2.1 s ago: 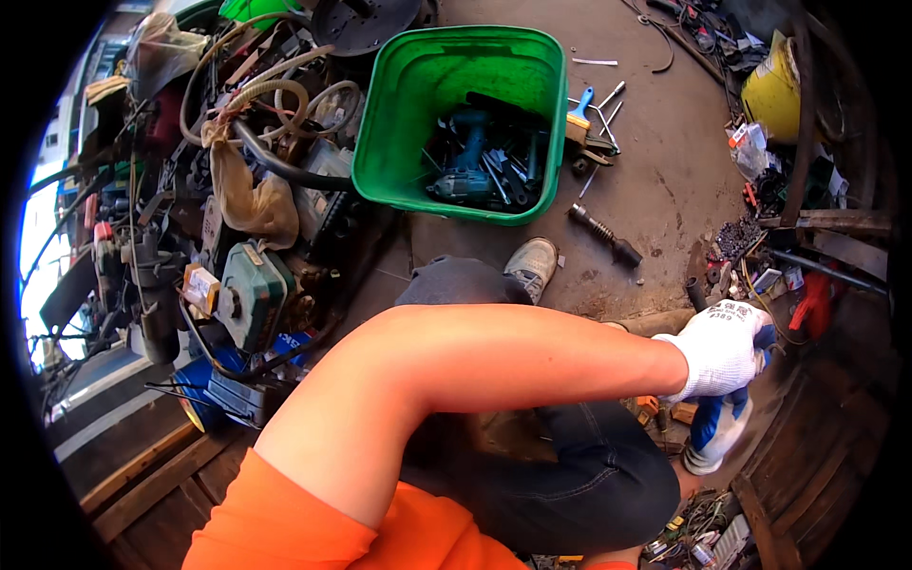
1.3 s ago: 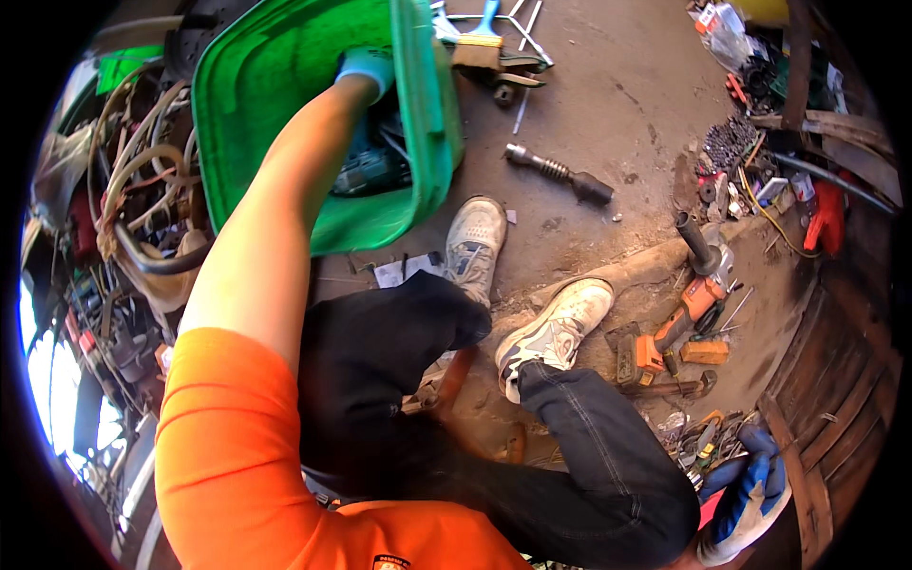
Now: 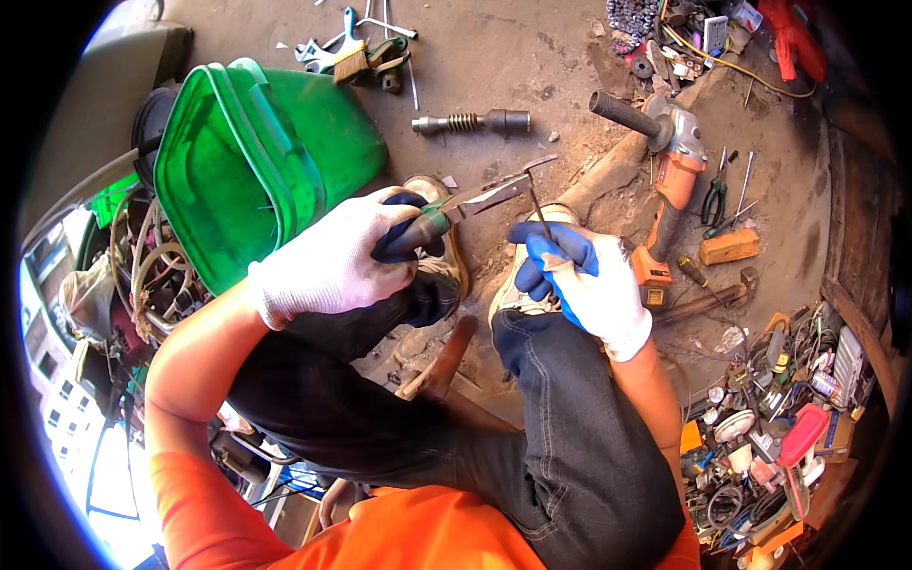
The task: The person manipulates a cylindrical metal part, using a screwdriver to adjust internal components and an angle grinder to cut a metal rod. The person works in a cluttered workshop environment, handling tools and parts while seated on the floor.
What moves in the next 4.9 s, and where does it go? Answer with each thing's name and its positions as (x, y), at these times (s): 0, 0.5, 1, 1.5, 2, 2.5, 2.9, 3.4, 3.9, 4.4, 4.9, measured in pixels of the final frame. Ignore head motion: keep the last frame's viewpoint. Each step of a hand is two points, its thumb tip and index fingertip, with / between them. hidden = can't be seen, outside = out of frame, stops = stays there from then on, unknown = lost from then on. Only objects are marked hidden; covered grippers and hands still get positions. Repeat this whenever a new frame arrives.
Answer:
green-handled pliers: (445, 217) (440, 209) (462, 201) (477, 163) (472, 151) (478, 147) stops
thin metal rod with crosspiece: (537, 204) (532, 207) (547, 199) (546, 179) (531, 162) stops
orange cordless angle grinder: (677, 180) (677, 180) (677, 180) (678, 180) (702, 195) (645, 225) (621, 198) stops
left hand: (400, 274)/(428, 242) (393, 264)/(408, 230) (413, 269)/(424, 199) (433, 199)/(440, 166) (433, 193)/(432, 170) (435, 189)/(439, 162) stops
right hand: (538, 256)/(523, 240) (531, 253)/(510, 240) (543, 236)/(517, 228) (647, 211)/(700, 207) (674, 230)/(681, 225) (615, 271)/(632, 251) (603, 251)/(620, 226) stops

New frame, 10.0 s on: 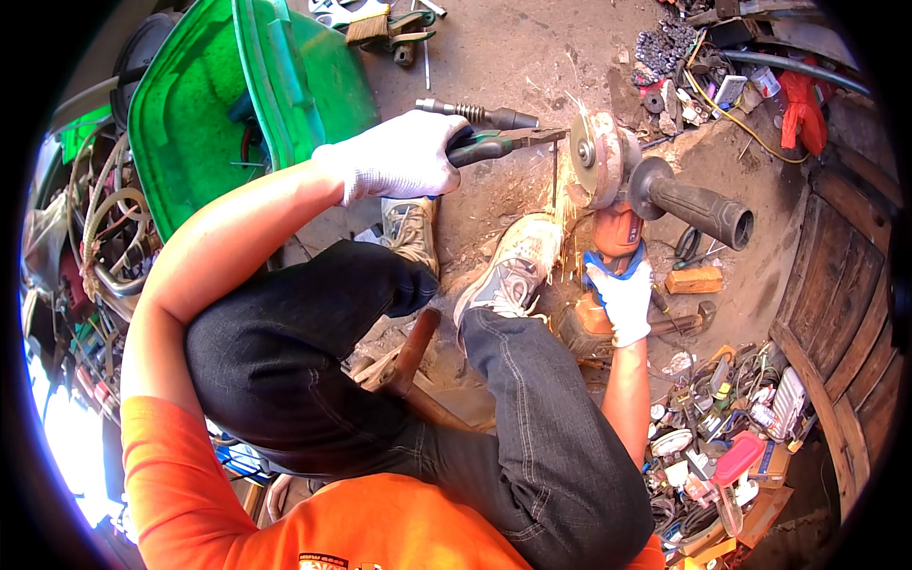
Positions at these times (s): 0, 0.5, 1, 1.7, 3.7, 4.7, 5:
thin metal rod with crosspiece: (556, 171) (563, 157) (561, 148) stops
orange cordless angle grinder: (617, 227) (625, 224) (631, 214) (628, 203) stops
right hand: (585, 263)/(604, 244) (593, 261)/(616, 242) (599, 252)/(622, 233) (597, 242)/(620, 222) stops

